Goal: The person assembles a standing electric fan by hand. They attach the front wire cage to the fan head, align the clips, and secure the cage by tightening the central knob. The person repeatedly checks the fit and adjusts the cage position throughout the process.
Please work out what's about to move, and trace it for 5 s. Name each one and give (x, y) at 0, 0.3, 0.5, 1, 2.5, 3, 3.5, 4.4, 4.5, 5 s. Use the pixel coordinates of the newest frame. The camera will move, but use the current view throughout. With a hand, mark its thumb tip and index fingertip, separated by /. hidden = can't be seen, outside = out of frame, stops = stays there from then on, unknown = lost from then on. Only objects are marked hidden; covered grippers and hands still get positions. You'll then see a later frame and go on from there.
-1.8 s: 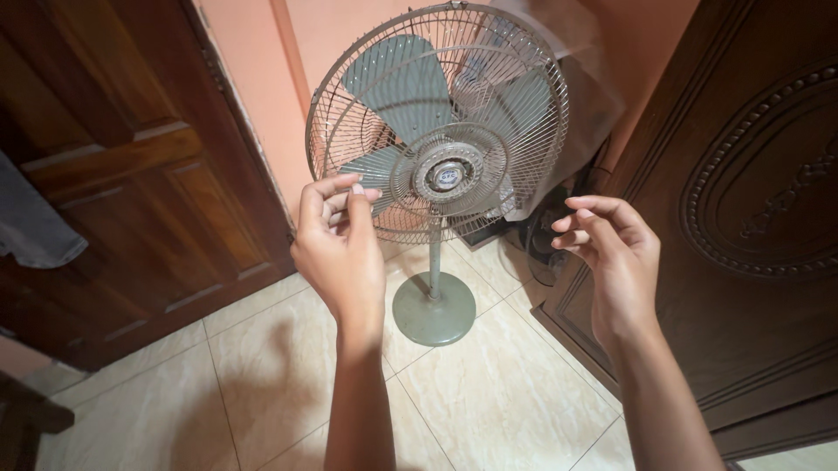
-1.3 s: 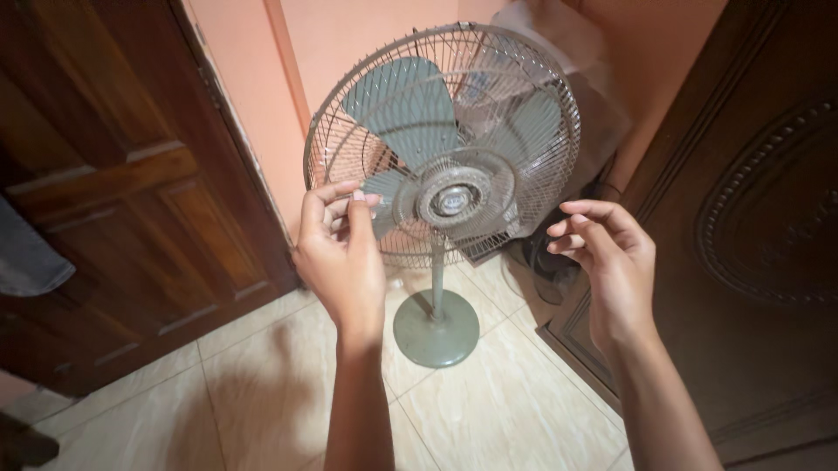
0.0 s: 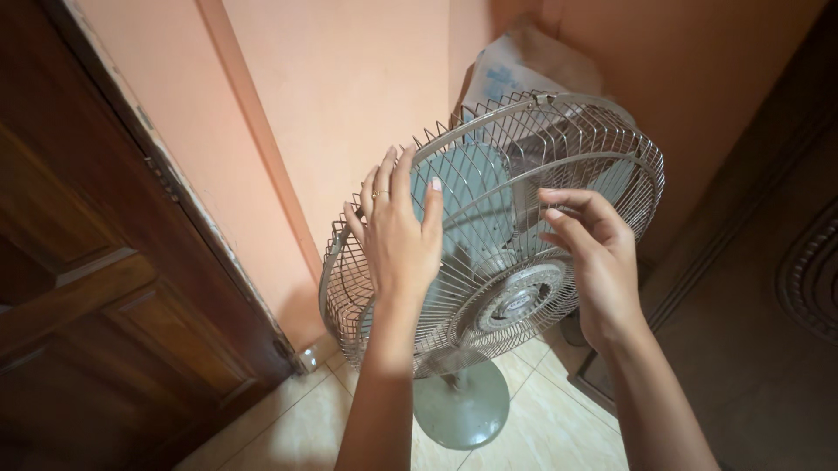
green standing fan with wire cage: (495, 267) (492, 264) (491, 267) (493, 267) (492, 275) (490, 268) (485, 269) (467, 280) (466, 277) (470, 284)
left hand: (436, 184)/(411, 149) (431, 171)/(412, 139) (413, 162)/(407, 131) (407, 141)/(412, 118) (525, 100)/(523, 96) (525, 96)/(521, 91) (569, 110)/(561, 92) (509, 120)/(493, 105) (506, 120)/(492, 105) (488, 119)/(484, 110)
right hand: (553, 210)/(544, 197) (573, 198)/(565, 185) (614, 157)/(610, 144) (562, 104)/(559, 83) (558, 99)/(553, 92) (552, 93)/(558, 86) (607, 116)/(604, 112) (565, 127)/(554, 137) (562, 132)/(552, 142) (559, 133)/(551, 144)

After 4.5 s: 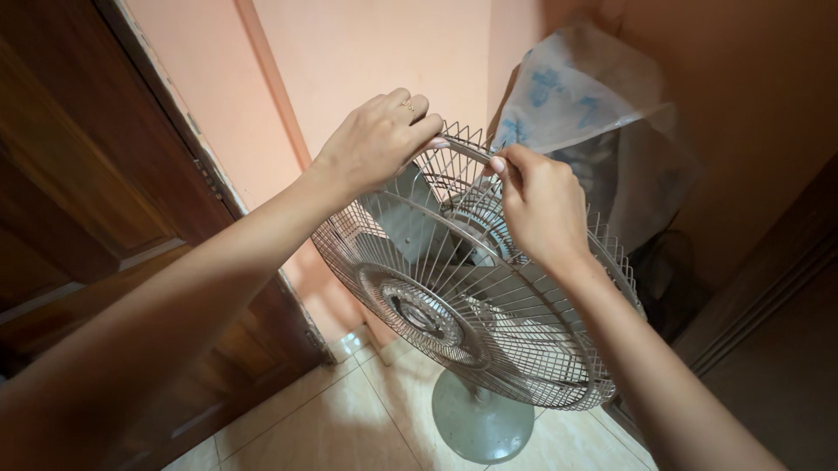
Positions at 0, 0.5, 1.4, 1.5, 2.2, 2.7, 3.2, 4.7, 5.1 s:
green standing fan with wire cage: (456, 288) (458, 296) (452, 280) (451, 282) (453, 277) (453, 278) (459, 283) (454, 275) (455, 271)
left hand: (441, 145)/(428, 129) (429, 142)/(424, 132) (492, 160)/(500, 139) (493, 162)/(501, 143) (487, 155)/(496, 136) (635, 270)/(639, 214) (624, 270)/(622, 223) (610, 257)/(613, 221) (611, 252)/(614, 221)
right hand: (496, 162)/(492, 170) (495, 162)/(493, 172) (526, 158)/(521, 144) (533, 161)/(525, 145) (635, 299)/(633, 247) (644, 289)/(632, 254) (638, 286)/(634, 248) (639, 281)/(656, 265) (638, 271)/(663, 265)

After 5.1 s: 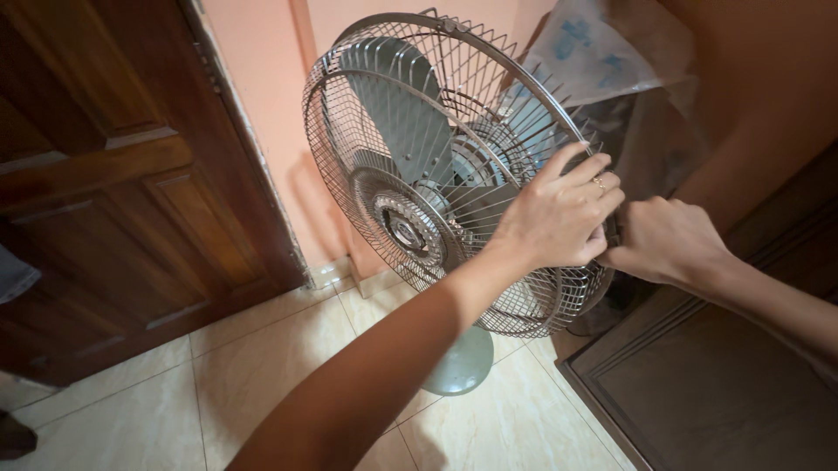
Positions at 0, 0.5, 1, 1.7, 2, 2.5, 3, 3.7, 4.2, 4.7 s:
green standing fan with wire cage: (439, 213) (437, 216) (445, 216) (446, 219) (440, 216) (437, 223) (437, 224) (443, 227) (430, 233) (417, 220)
left hand: (597, 226)/(608, 196) (587, 229)/(599, 197) (585, 237)/(595, 202) (573, 231)/(585, 203) (584, 230)/(587, 196) (599, 228)/(591, 198) (599, 224)/(590, 196) (571, 211)/(591, 202) (483, 204)/(438, 155) (451, 205)/(411, 157)
right hand: (618, 252)/(645, 252) (605, 260)/(628, 256) (626, 244)/(594, 250) (608, 241)/(588, 257) (607, 224)/(595, 253) (604, 227)/(602, 240) (607, 228)/(591, 244) (565, 346)/(559, 339) (552, 334)/(599, 324) (552, 301)/(623, 283)

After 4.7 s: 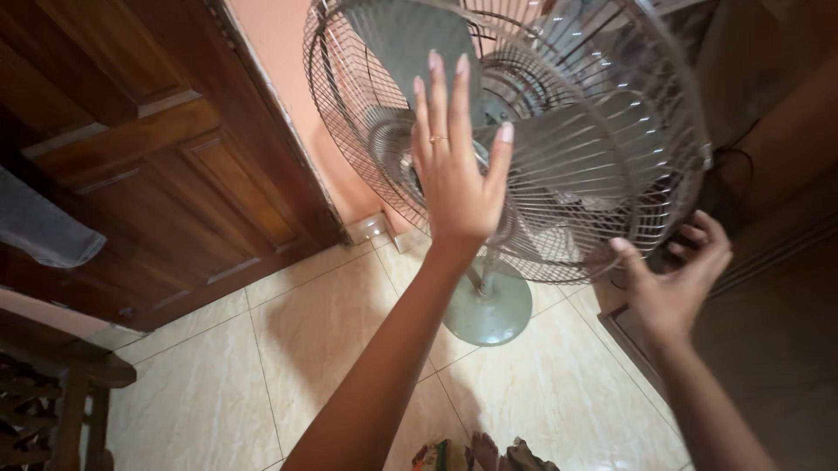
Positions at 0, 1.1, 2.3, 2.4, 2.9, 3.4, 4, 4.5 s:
green standing fan with wire cage: (465, 150) (483, 174) (474, 174) (473, 173) (466, 182) (472, 178) (476, 181) (466, 193)
left hand: (505, 128)/(459, 70) (286, 63)/(284, 51) (280, 67)/(285, 72) (281, 70)/(285, 76) (260, 70)/(290, 78) (259, 83)/(287, 85) (268, 86)/(289, 92) (271, 93)/(291, 92)
right hand: (612, 241)/(699, 215) (663, 201)/(747, 142) (324, 17)/outside (297, 45)/(269, 4) (295, 75)/(307, 54) (291, 68)/(297, 55) (286, 65)/(293, 64) (288, 73)/(295, 74)

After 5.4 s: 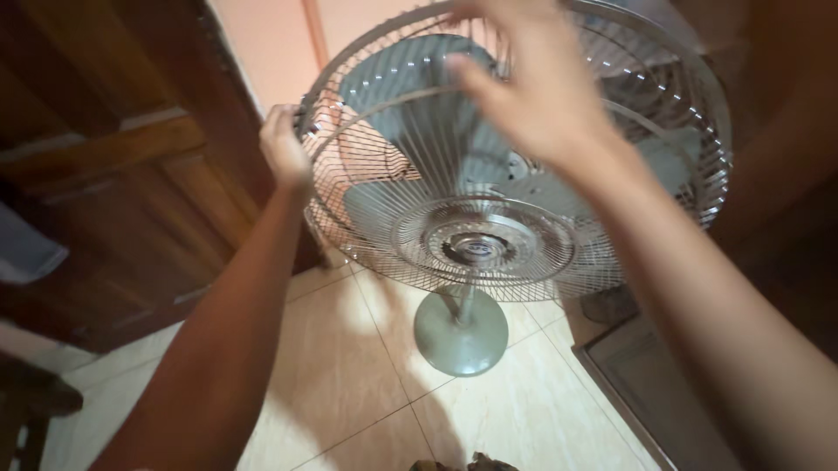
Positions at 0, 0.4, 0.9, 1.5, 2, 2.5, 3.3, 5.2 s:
green standing fan with wire cage: (487, 203) (510, 198) (500, 201) (495, 202) (482, 216) (498, 218) (496, 215) (414, 203)
left hand: (288, 111)/(303, 113) (297, 105)/(310, 115) (291, 90)/(316, 102) (298, 83)/(308, 131) (261, 135)/(277, 189) (228, 196)/(254, 264) (209, 142)/(226, 209) (288, 31)/(281, 53)
right hand: (453, 68)/(458, 24) (609, 47)/outside unknown

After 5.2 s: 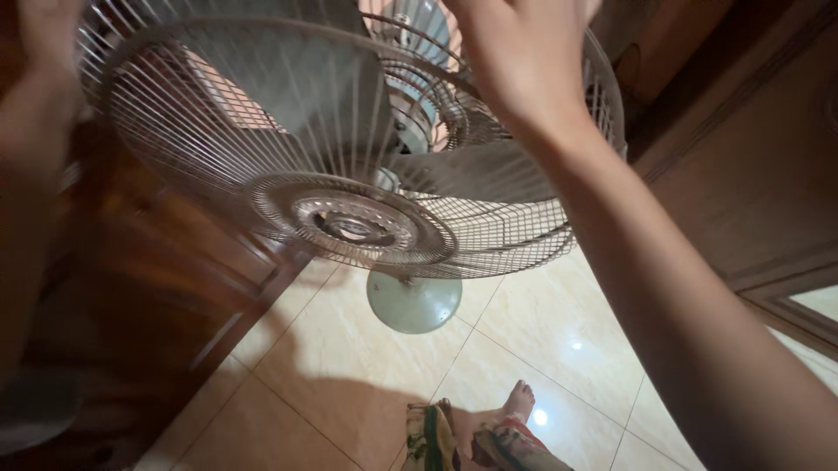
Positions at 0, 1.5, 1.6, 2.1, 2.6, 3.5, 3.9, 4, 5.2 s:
green standing fan with wire cage: (367, 170) (444, 245) (448, 247) (478, 260) (509, 225) hidden hidden hidden hidden
translucent plastic cover with blue print: (649, 41) (649, 41) (649, 41) (649, 41) (649, 41) (649, 41) (649, 41) outside outside
left hand: (112, 7)/(118, 42) (270, 315)/(273, 346) (264, 312)/(270, 347) (254, 313)/(247, 326) (515, 143)/(509, 121) (688, 29)/(691, 2) (657, 3)/outside (641, 7)/outside (510, 16)/(509, 9)

